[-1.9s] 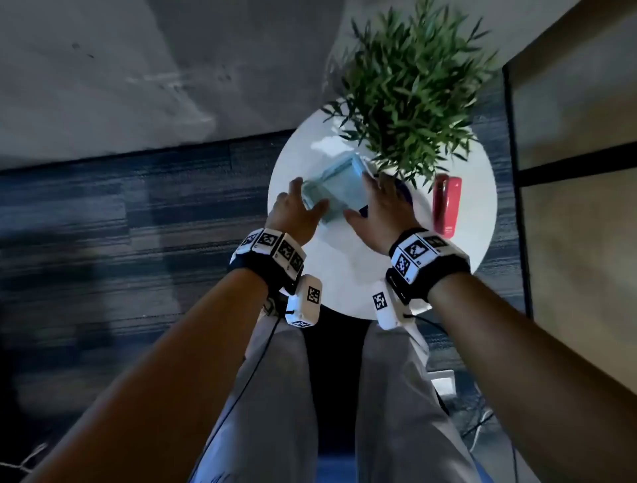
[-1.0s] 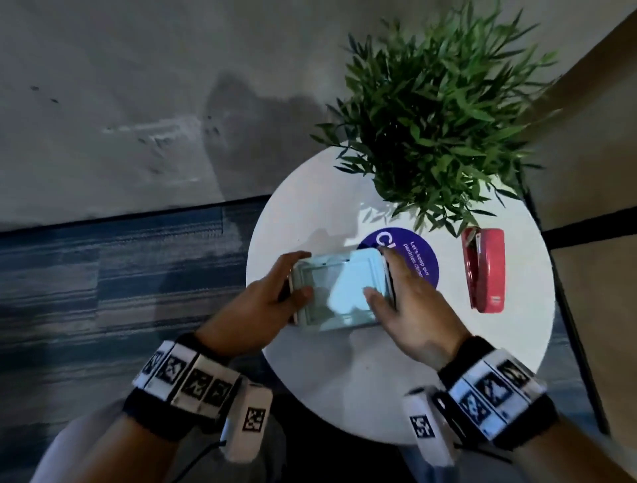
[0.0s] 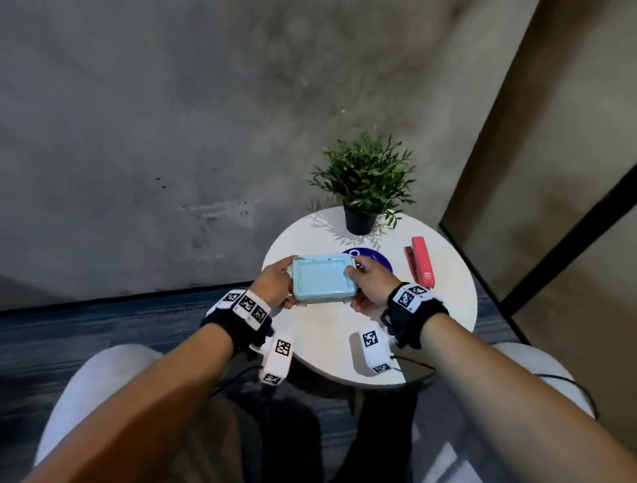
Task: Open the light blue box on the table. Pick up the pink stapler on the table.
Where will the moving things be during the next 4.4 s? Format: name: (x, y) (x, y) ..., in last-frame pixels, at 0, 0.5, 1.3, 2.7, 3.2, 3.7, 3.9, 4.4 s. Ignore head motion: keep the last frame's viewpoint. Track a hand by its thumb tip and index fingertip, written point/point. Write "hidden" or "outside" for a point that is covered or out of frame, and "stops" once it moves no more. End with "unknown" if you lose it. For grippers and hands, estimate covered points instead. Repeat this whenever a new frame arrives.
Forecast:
light blue box lid: (323, 277) (302, 272) (314, 264) (309, 254) (314, 228) (322, 237) (317, 236) (326, 228)
left hand: (283, 278)/(302, 260) (321, 291)/(301, 255) (320, 293)/(306, 251) (315, 285)/(305, 246) (311, 295)/(302, 263) (310, 304)/(305, 270) (309, 303)/(304, 268) (313, 306)/(310, 265)
right hand: (348, 265)/(344, 264) (348, 267)/(346, 265) (361, 266)/(359, 252) (347, 255)/(346, 249) (349, 236)/(349, 237) (352, 241)/(360, 237) (347, 231)/(363, 227) (360, 259)/(366, 257)

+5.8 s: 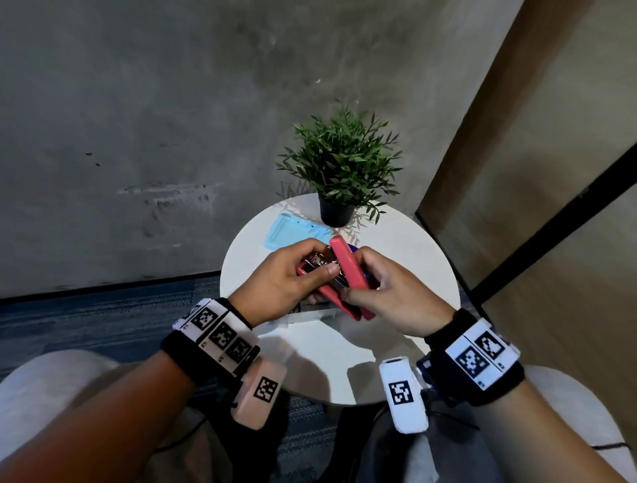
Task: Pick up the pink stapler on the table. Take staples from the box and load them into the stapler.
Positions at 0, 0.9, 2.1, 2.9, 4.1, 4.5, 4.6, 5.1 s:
pink stapler: (340, 276) (355, 258) (333, 277) (381, 257) (381, 259) (379, 258) (379, 259) (372, 266)
left hand: (337, 265)/(338, 258) (307, 231)/(307, 229) (296, 219)/(302, 199) (312, 260)/(317, 253) (307, 275)/(311, 272) (326, 292)/(321, 291) (323, 281)/(315, 287) (309, 256)/(311, 263)
right hand: (341, 291)/(344, 275) (374, 237)/(380, 233) (313, 278)/(321, 278) (359, 266)/(363, 211) (359, 267)/(363, 212) (357, 269)/(360, 214) (357, 269)/(359, 214) (352, 278)/(350, 224)

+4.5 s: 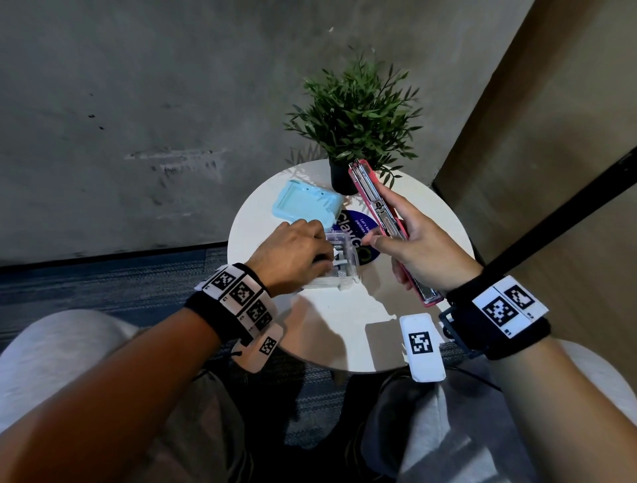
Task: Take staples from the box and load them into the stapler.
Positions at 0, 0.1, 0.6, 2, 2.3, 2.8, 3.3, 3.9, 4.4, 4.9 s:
pink stapler: (391, 225) (391, 226) (383, 233) (383, 233) (383, 231) (374, 236) (368, 229) (368, 230) (363, 231) (370, 230)
strip of staples: hidden hidden hidden hidden hidden (340, 248) (329, 241) stops
left hand: (335, 260)/(329, 260) (331, 249)/(323, 256) (317, 222)/(319, 231) (319, 270)/(307, 268) (319, 252)/(323, 248) (339, 254)/(332, 246) (327, 252)/(344, 231) (327, 244)/(342, 232) (330, 241)/(340, 237) (323, 246)/(332, 242)
right hand: (368, 236)/(372, 177) (367, 236)/(371, 177) (361, 246)/(362, 188) (361, 248)/(361, 189) (361, 245)/(364, 187) (356, 249)/(356, 192) (345, 242)/(352, 187) (348, 241)/(352, 184) (347, 245)/(348, 187) (352, 241)/(355, 186)

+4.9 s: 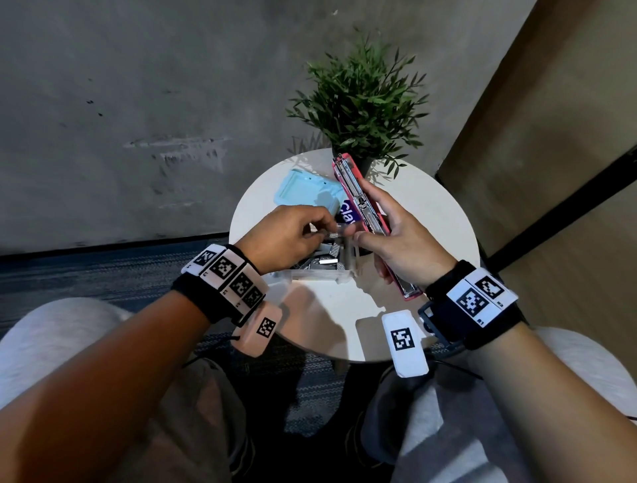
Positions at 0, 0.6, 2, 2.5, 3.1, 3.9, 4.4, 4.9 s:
pink stapler: (373, 219) (374, 221) (375, 219) (378, 218) (377, 219) (352, 242) stops
strip of staples: (331, 234) hidden (336, 251) (334, 252) (331, 252) (307, 185) (302, 190) (304, 196)
left hand: (325, 235)/(335, 231) (316, 261)/(316, 259) (329, 243)/(328, 242) (323, 246)/(322, 245) (325, 243)/(329, 238) (291, 177)/(299, 172) (290, 178)/(301, 175) (293, 181)/(301, 179)
right hand: (355, 230)/(358, 174) (355, 229)/(360, 174) (357, 229)/(360, 176) (353, 229)/(361, 173) (352, 231)/(359, 177) (340, 260)/(329, 205) (336, 263)/(325, 208) (335, 265)/(324, 209)

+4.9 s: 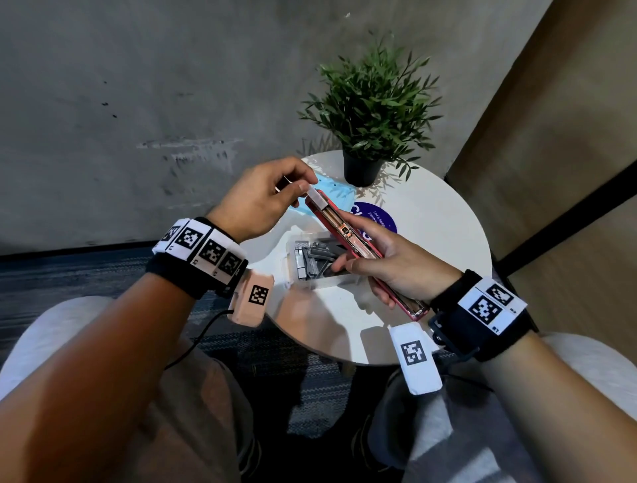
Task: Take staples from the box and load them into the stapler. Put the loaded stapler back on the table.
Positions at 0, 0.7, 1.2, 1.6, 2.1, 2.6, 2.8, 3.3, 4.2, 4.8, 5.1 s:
pink stapler: (361, 247) (362, 247) (366, 245) (364, 248) (384, 221) (379, 206) (374, 208) (391, 212) (393, 224) (391, 224) (409, 210)
strip of staples: (317, 198) (326, 210) (333, 205) (324, 212) hidden hidden hidden hidden hidden hidden hidden
left hand: (306, 183)/(314, 180) (319, 195)/(319, 182) (323, 209)/(325, 198) (321, 219)/(327, 201) (322, 204)/(319, 191) (326, 203)/(320, 193) (336, 212)/(330, 200) (351, 220)/(349, 212) (350, 212)/(362, 192) (352, 219)/(362, 190) (351, 220)/(365, 197)
right hand: (347, 267)/(336, 211) (343, 267)/(333, 210) (350, 261)/(340, 206) (350, 270)/(334, 213) (415, 220)/(385, 212) (436, 186)/(404, 184) (388, 211)/(389, 181) (406, 185)/(412, 141) (391, 191)/(356, 233) (385, 201)/(367, 216) (394, 219)/(401, 217)

